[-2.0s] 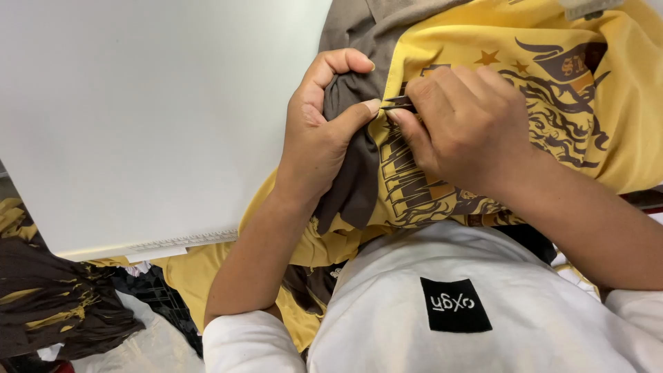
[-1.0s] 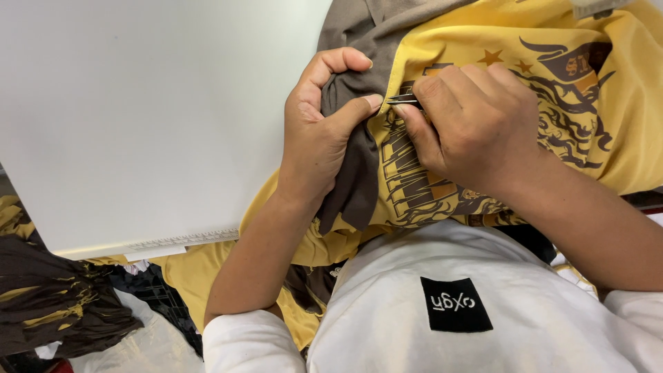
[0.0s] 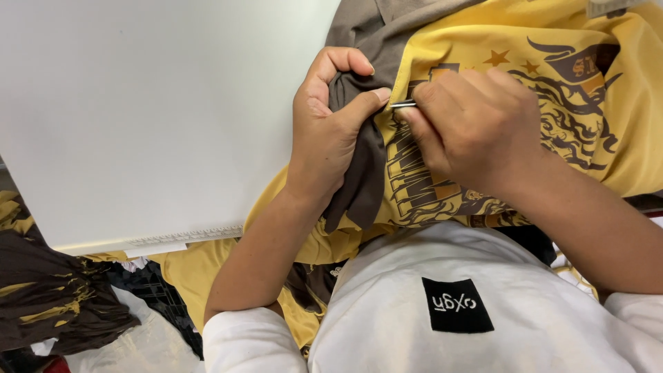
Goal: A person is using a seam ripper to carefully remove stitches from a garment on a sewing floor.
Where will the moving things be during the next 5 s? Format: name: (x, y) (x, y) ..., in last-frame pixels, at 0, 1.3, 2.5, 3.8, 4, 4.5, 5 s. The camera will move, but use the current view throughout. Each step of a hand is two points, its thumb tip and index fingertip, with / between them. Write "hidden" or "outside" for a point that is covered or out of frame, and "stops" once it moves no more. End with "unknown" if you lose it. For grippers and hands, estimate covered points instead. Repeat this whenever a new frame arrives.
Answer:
black thread snips: (408, 104) (411, 99) (417, 95) (406, 109) (415, 105) (421, 95) (421, 95)
left hand: (383, 94)/(365, 78) (387, 100)/(374, 88) (387, 94)/(364, 88) (396, 93)/(394, 31) (395, 93)/(390, 38) (392, 92)/(378, 46) (394, 90)/(378, 49)
right hand: (406, 108)/(430, 109) (411, 99)/(433, 106) (414, 99)/(439, 101) (406, 111)/(432, 116) (413, 111)/(436, 110) (419, 99)/(441, 102) (417, 100)/(442, 102)

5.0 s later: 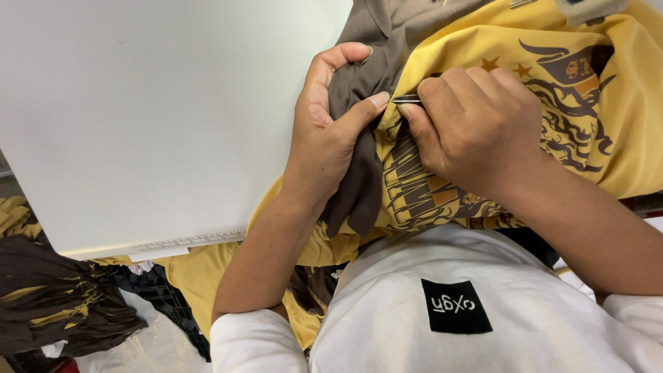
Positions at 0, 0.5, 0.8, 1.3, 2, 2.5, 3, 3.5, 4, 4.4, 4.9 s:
yellow and brown printed shirt: (435, 54) (435, 54) (436, 53) (407, 210) outside (131, 92) (163, 155) (180, 144) (178, 133) (190, 115) (196, 111)
black thread snips: (412, 99) (413, 98) (407, 100) (390, 112) (371, 166) (357, 204) (332, 315) (360, 288) (402, 154) (384, 49) (394, 63)
left hand: (385, 96)/(368, 56) (385, 97)/(368, 62) (383, 98)/(369, 62) (339, 169)/(348, 137) unknown
right hand: (408, 105)/(434, 106) (409, 102)/(430, 100) (406, 104)/(429, 106) (392, 118)/(344, 78) (329, 180)/(385, 211) (363, 228)/(326, 222) (329, 295)/(291, 263) (343, 272)/(310, 246) (372, 167)/(370, 124) (377, 60)/(372, 37) (381, 69)/(383, 46)

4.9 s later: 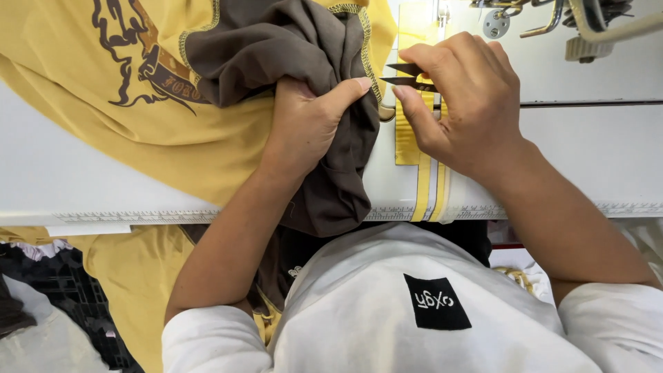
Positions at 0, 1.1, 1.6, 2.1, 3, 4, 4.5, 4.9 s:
yellow and brown printed shirt: (197, 78) (195, 79) (195, 78) (193, 70) (183, 98) (183, 113) (109, 125) (97, 126)
black thread snips: (414, 77) (397, 84) (395, 87) (426, 94) (421, 191) (389, 179) (308, 304) (279, 126)
left hand: (370, 75)/(366, 69) (367, 77)/(350, 91) (369, 79)/(358, 84) (376, 86)/(355, 100) (354, 171)/(333, 121) (315, 246)/(297, 267) (189, 248)/(171, 190) outside
right hand: (401, 79)/(407, 58) (398, 81)/(413, 82) (397, 82)/(412, 86) (397, 104)/(409, 96) (394, 164)/(397, 170) (353, 170)/(369, 193) (210, 349)/(216, 356) (287, 112)/(278, 110)

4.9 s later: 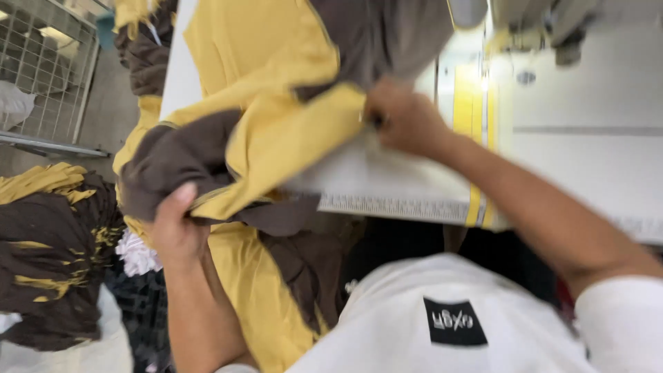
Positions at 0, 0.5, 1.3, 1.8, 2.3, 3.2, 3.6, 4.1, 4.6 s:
yellow and brown printed shirt: (290, 98) (283, 81) (293, 81) (310, 72) (326, 73) (382, 104) (434, 107) (389, 110) (383, 115)
black thread snips: (375, 120) (394, 116) (450, 105) (445, 141) (437, 160) (487, 177) (505, 184) (495, 155) (426, 201)
left hand: (190, 182)/(176, 150) (259, 136)/(244, 102) (326, 115)/(324, 100) (301, 76)/(309, 61) (231, 56)/(259, 37) (366, 176)/(335, 152) (457, 112)/(435, 81) (380, 89)/(373, 92) (374, 104)/(397, 83)
right hand: (381, 113)/(377, 108) (309, 112)/(317, 119) (421, 72)/(416, 91) (422, 105)/(422, 121) (408, 137)/(413, 151) (642, 153)/(655, 173) (499, 183)/(493, 140) (476, 147)/(468, 109) (431, 189)/(408, 154)

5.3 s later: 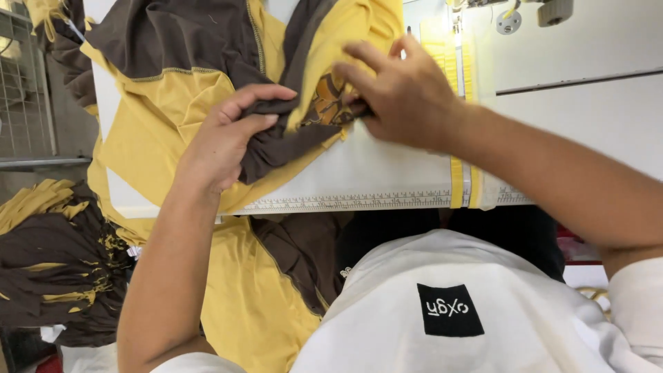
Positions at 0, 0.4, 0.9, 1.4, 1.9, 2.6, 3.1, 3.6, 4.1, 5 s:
yellow and brown printed shirt: (259, 78) (269, 110) (259, 92) (271, 92) (272, 95) (268, 96) stops
black thread snips: (360, 108) (340, 177) (411, 103) (431, 75) (426, 65) (416, 67) (419, 63) (419, 68) (416, 77) (423, 64)
left hand: (273, 115)/(288, 90) (279, 90)/(272, 94) (339, 72)/(363, 45) (384, 56)/(392, 32) (382, 68)/(398, 36) (383, 70)/(399, 36) (385, 73)/(399, 37) (387, 81)/(395, 32) (386, 82)/(396, 33) (385, 86)/(399, 35)
right hand: (351, 99)/(336, 72) (342, 151)/(334, 151) (400, 94)/(409, 96) (441, 80)/(450, 65) (419, 73)/(429, 56) (417, 67)/(425, 58) (421, 63)/(428, 59) (420, 68)/(426, 60) (422, 74)/(426, 69) (421, 65)/(431, 59)

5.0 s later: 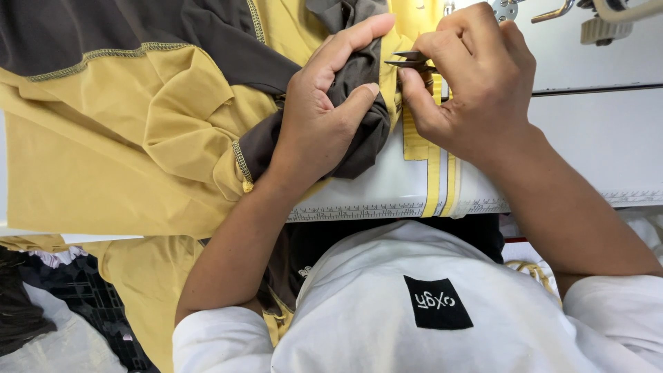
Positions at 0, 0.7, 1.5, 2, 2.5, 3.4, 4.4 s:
black thread snips: (412, 61) (425, 99) (448, 84) (455, 93) (443, 97) (414, 82) (440, 119)
left hand: (367, 90)/(391, 22) (375, 86)/(386, 14) (380, 85)/(400, 24) (379, 79)/(377, 7) (379, 82)/(374, 10) (379, 87)/(375, 11) (380, 83)/(371, 3)
right hand: (409, 61)/(423, 56) (387, 72)/(401, 73) (412, 60)/(413, 76) (415, 70)/(413, 84) (404, 78)/(405, 92) (415, 81)/(419, 68) (427, 73)/(430, 84)

